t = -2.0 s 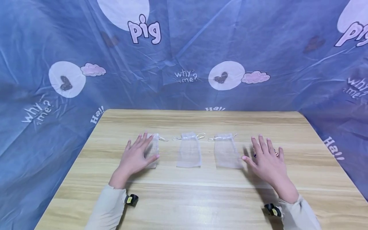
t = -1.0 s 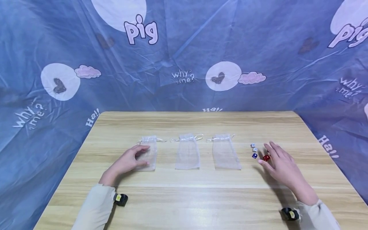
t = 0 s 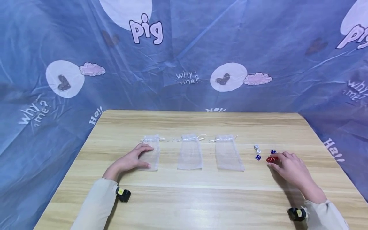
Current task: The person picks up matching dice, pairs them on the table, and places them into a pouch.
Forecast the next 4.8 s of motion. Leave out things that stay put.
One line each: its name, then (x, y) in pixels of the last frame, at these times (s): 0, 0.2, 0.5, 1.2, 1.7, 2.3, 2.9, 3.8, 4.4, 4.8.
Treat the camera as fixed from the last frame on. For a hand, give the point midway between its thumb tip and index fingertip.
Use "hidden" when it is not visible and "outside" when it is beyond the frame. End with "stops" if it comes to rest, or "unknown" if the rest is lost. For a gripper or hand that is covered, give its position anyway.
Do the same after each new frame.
red die: (270, 160) (270, 160) (266, 158) (234, 166) (210, 179) (193, 187) stops
right hand: (276, 162) (277, 162) (273, 161) (240, 169) (215, 183) (197, 191) (202, 182) (260, 153) (280, 154) (285, 158)

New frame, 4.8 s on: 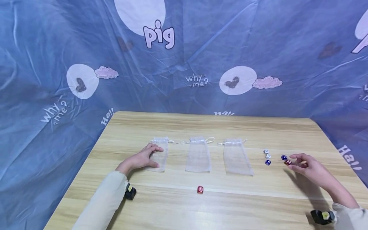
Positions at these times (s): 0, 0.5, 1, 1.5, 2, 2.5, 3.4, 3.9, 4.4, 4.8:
red die: (288, 163) (288, 163) (288, 162) (289, 161) (268, 161) (239, 172) (212, 189) stops
right hand: (296, 163) (296, 165) (294, 165) (295, 164) (273, 163) (244, 176) (216, 193) (215, 193) (216, 192) (217, 175)

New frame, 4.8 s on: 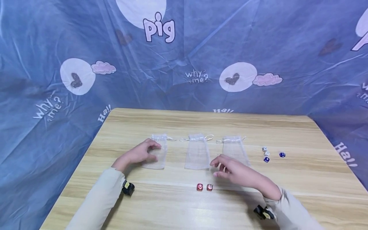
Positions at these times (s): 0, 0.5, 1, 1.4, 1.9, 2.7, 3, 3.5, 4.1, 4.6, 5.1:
left hand: (162, 155) (154, 147) (150, 147) (150, 149) (151, 150) (149, 148) (148, 143) (151, 141) (153, 145) (154, 147) (157, 148)
right hand: (216, 173) (196, 157) (180, 151) (170, 150) (167, 150) (165, 149) (168, 149) (171, 149) (179, 142) (172, 145) (174, 144)

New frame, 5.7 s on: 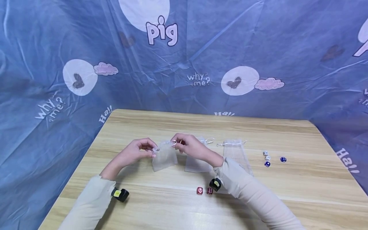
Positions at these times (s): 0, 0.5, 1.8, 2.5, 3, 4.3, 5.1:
red die: (210, 190) (210, 190) (210, 190) (210, 190) (209, 191) (177, 149) (168, 167)
left hand: (158, 153) (163, 151) (166, 154) (171, 153) (172, 155) stops
right hand: (175, 147) (173, 149) (182, 147) (209, 180) (212, 196) (179, 151) (174, 151)

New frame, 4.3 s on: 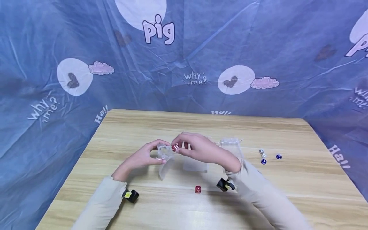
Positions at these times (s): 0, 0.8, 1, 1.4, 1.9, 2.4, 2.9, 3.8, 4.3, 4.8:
red die: (198, 189) (198, 189) (198, 189) (198, 189) (198, 189) (197, 191) (198, 170) (166, 151) (167, 151) hidden
red die: (175, 148) (166, 167) (169, 167) stops
right hand: (178, 150) (173, 150) (183, 157) (194, 181) (200, 195) (201, 195) (202, 175) (170, 152) (171, 153) (178, 148)

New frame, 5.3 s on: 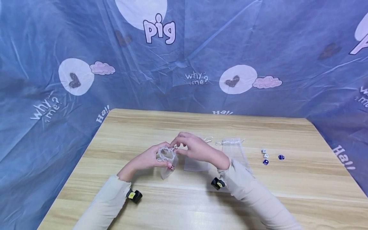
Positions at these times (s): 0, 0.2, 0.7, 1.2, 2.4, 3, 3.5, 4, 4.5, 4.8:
left hand: (175, 160) (175, 160) (166, 154) (160, 155) (152, 158) (149, 156) (142, 156) (137, 157) (138, 157) (146, 159)
right hand: (175, 151) (174, 152) (177, 150) (178, 150) (181, 149) (184, 150) (191, 146) (198, 147) (199, 147) (200, 149)

